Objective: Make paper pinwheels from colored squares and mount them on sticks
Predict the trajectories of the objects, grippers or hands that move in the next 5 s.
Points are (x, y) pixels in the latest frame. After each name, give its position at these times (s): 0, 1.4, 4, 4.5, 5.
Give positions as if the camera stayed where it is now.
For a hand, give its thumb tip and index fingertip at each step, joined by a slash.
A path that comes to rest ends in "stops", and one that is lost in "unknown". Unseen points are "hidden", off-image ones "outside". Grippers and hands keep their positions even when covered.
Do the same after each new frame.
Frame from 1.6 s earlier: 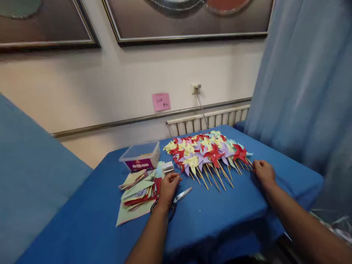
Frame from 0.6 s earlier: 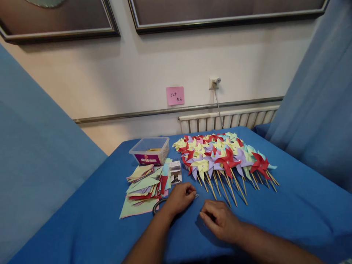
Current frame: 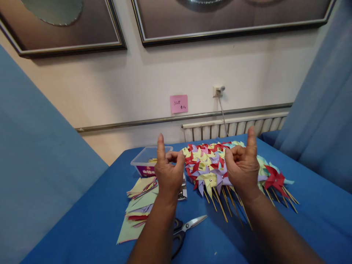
large bunch of paper pinwheels: (229, 178) (229, 178) (229, 178) (238, 190) (281, 145)
left hand: (182, 154)/(157, 137) (183, 156)/(172, 141) unknown
right hand: (228, 153)/(251, 130) (221, 148)/(229, 131) unknown

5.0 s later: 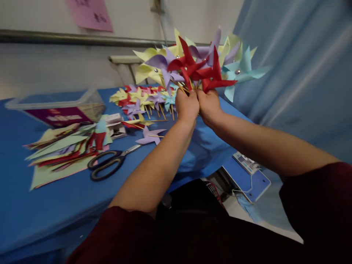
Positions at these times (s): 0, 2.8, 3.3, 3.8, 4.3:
large bunch of paper pinwheels: (195, 67) hidden outside hidden hidden
right hand: (198, 89)/(193, 88) outside outside (221, 133)/(214, 135) (212, 124)/(209, 122)

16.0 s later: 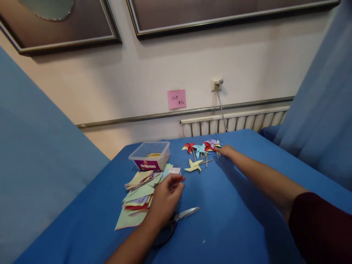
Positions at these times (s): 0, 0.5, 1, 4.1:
small bunch of paper pinwheels: (202, 148) (201, 144) (201, 141) outside
yellow paper pinwheel: (194, 166) (194, 166) (194, 166) outside

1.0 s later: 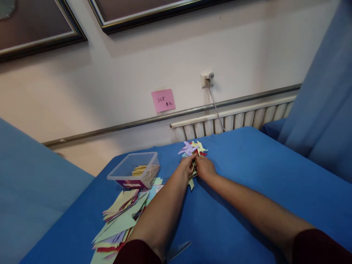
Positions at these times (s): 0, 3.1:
small bunch of paper pinwheels: (194, 150) outside
yellow paper pinwheel: (192, 180) outside
left hand: (199, 155)/(198, 156) outside
right hand: (198, 163)/(196, 160) outside

